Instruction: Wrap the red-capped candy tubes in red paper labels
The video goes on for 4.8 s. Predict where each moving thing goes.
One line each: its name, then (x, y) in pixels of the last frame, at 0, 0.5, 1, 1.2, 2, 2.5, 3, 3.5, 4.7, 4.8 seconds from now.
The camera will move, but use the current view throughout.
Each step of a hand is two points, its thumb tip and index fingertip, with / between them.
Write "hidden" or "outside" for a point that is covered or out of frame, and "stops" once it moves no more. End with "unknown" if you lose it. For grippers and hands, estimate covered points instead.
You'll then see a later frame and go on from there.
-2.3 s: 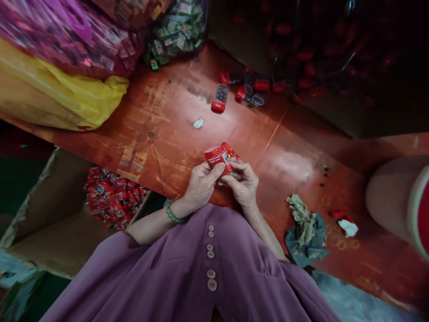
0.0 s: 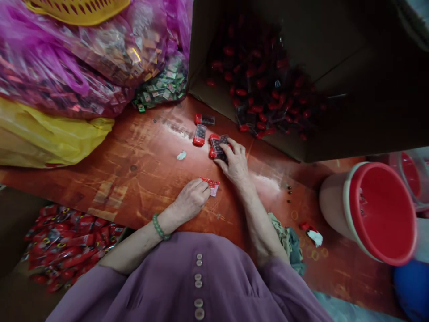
red-capped candy tube: (223, 143) (229, 167) (224, 152) (225, 143) (231, 200) (225, 192) (223, 189) (222, 198) (218, 208) (216, 211)
red-capped candy tube: (217, 154) (221, 177) stops
red-capped candy tube: (217, 143) (217, 163) (211, 159) stops
red printed label sleeve: hidden hidden hidden hidden (210, 193) (204, 194) (205, 195) (201, 198) (201, 204) (202, 209)
left hand: (209, 190)/(207, 196) (210, 190)/(209, 195) (206, 188)/(206, 193) (208, 186)/(207, 192) (214, 202)/(214, 199) (201, 193)/(202, 194) (199, 194)/(199, 195) (204, 203)/(206, 200) (202, 208)/(200, 209) (202, 211)/(201, 212)
right hand: (215, 160)/(218, 145) (230, 174)/(225, 159) (217, 154)/(217, 149) (218, 145)/(218, 141) (216, 203)/(214, 196) (213, 192)/(213, 188) (216, 188)/(217, 189) (204, 201)/(204, 194) (211, 216)/(205, 202) (210, 219)/(203, 206)

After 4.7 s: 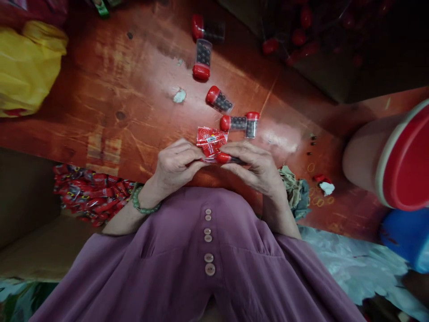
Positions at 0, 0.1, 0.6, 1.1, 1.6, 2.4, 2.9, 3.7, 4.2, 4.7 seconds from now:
red-capped candy tube: (230, 158) (227, 163) (223, 168) (219, 164) (225, 160) (216, 150) (218, 142) (211, 143) (211, 150) (205, 142)
red printed label sleeve: (208, 156) (210, 162) (203, 168) (206, 166) (209, 159) (199, 141) (200, 129) (190, 122) (189, 135) (190, 128)
left hand: (210, 160)/(208, 162) (211, 164)/(209, 165) (213, 172)/(215, 172) (218, 174)/(216, 173) (223, 169)/(220, 168) (212, 147)/(208, 153) (210, 139)/(207, 143) (209, 138)/(205, 139) (212, 144)/(203, 140) (208, 144)/(205, 151)
right hand: (222, 168)/(215, 153) (220, 171)/(212, 157) (215, 178)/(209, 171) (211, 167)/(213, 167) (219, 163)/(218, 160) (215, 148)/(211, 144) (215, 138)/(212, 133) (215, 152)/(209, 145) (211, 160)/(206, 153) (205, 153)/(202, 148)

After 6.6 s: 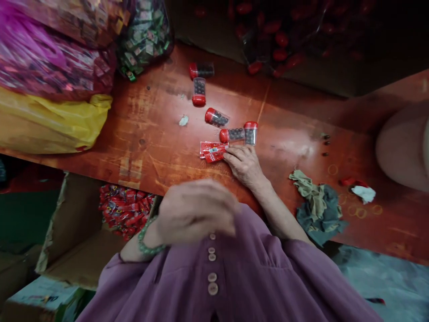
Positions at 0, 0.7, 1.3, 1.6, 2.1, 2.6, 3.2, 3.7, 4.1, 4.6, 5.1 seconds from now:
red-capped candy tube: (232, 135) (231, 133) (243, 130) (245, 151) (242, 170) (238, 167) (234, 165) (219, 158) (207, 154) (205, 150) (202, 147)
red printed label sleeve: hidden hidden hidden hidden (219, 161) (219, 164) (220, 165) (204, 150) (185, 145) (184, 138) (183, 138)
right hand: (227, 158)/(220, 155) (234, 140)/(229, 133) (243, 137)/(236, 127) (248, 152)/(238, 140) (242, 165)/(227, 156) (236, 163)/(224, 159) (231, 162)/(223, 160) (224, 156)/(217, 148) (210, 161)/(205, 149) (210, 157)/(206, 149) (206, 156)/(204, 147)

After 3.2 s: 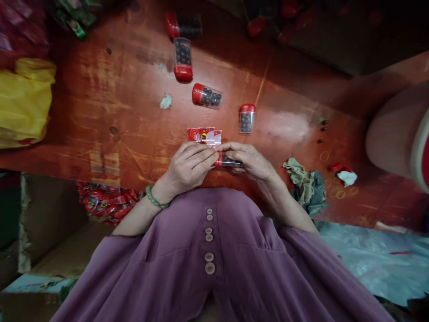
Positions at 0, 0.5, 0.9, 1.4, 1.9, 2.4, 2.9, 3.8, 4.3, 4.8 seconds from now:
red-capped candy tube: (228, 159) (213, 153) (199, 150) (197, 146) (193, 142) (196, 142) (187, 148) hidden hidden hidden
red printed label sleeve: (212, 158) (193, 144) (169, 140) (167, 131) (165, 130) (180, 136) (183, 148) hidden hidden hidden
left hand: (211, 164)/(222, 160) (201, 166)/(195, 137) (187, 145)/(188, 144) (186, 136)/(190, 133) (178, 133)/(185, 131) (190, 139)/(196, 135) (195, 156)/(200, 151) (205, 160)/(209, 144) (207, 146)/(211, 148) (210, 143)/(207, 148)
right hand: (225, 155)/(215, 152) (218, 151)/(209, 139) (201, 158)/(194, 142) (200, 152)/(195, 141) (195, 150)/(193, 138) (196, 150)/(198, 136) (190, 166)/(203, 156) (214, 147)/(208, 144) (238, 124)/(250, 117) (243, 128)/(240, 112)

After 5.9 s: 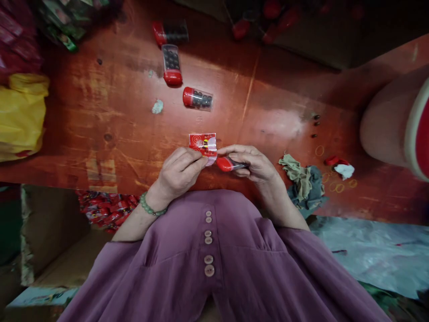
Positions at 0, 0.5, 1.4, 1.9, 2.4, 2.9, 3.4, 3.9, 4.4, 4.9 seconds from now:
red-capped candy tube: (232, 165) (229, 166) (221, 163) (214, 154) (196, 148) (193, 145) (185, 147) (184, 140) (184, 137) (187, 138)
red printed label sleeve: (206, 155) (206, 158) (206, 163) (198, 148) (173, 137) (168, 128) (158, 134) (159, 128) (164, 121) (167, 124)
left hand: (206, 164)/(211, 164) (206, 163)/(210, 163) (206, 168)/(212, 165) (203, 167)/(183, 131) (186, 143)/(188, 143) (185, 140)/(186, 138) (180, 141)/(186, 137) (171, 133)/(179, 135) (178, 130)/(187, 130) (183, 130)/(184, 132)
right hand: (228, 157)/(217, 154) (226, 159)/(215, 155) (218, 157)/(210, 159) (218, 148)/(210, 144) (198, 160)/(192, 140) (196, 155)/(193, 140) (193, 157)/(188, 145) (190, 151)/(188, 138) (188, 150)/(189, 139) (189, 148)/(189, 138)

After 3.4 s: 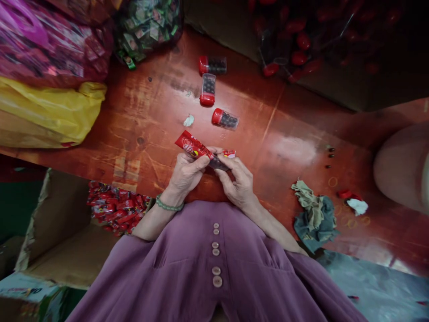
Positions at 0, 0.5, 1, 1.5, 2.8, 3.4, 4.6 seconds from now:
red-capped candy tube: (214, 161) (213, 155) (214, 152) (215, 153) (214, 146) (215, 148) (162, 193)
red printed label sleeve: (194, 147) (194, 141) (200, 136) (200, 138) (202, 129) (203, 137) (159, 190)
left hand: (213, 156)/(215, 152) (205, 148)/(209, 149) (213, 146)/(216, 146) (215, 146)/(211, 147) (213, 138)/(215, 140) (214, 146)/(211, 143) (175, 201)/(176, 193)
right hand: (216, 170)/(214, 159) (214, 165)/(213, 152) (212, 163)/(214, 153) (213, 161)/(213, 152) (214, 152)/(210, 144) (212, 160)/(214, 143) (195, 206)/(202, 195)

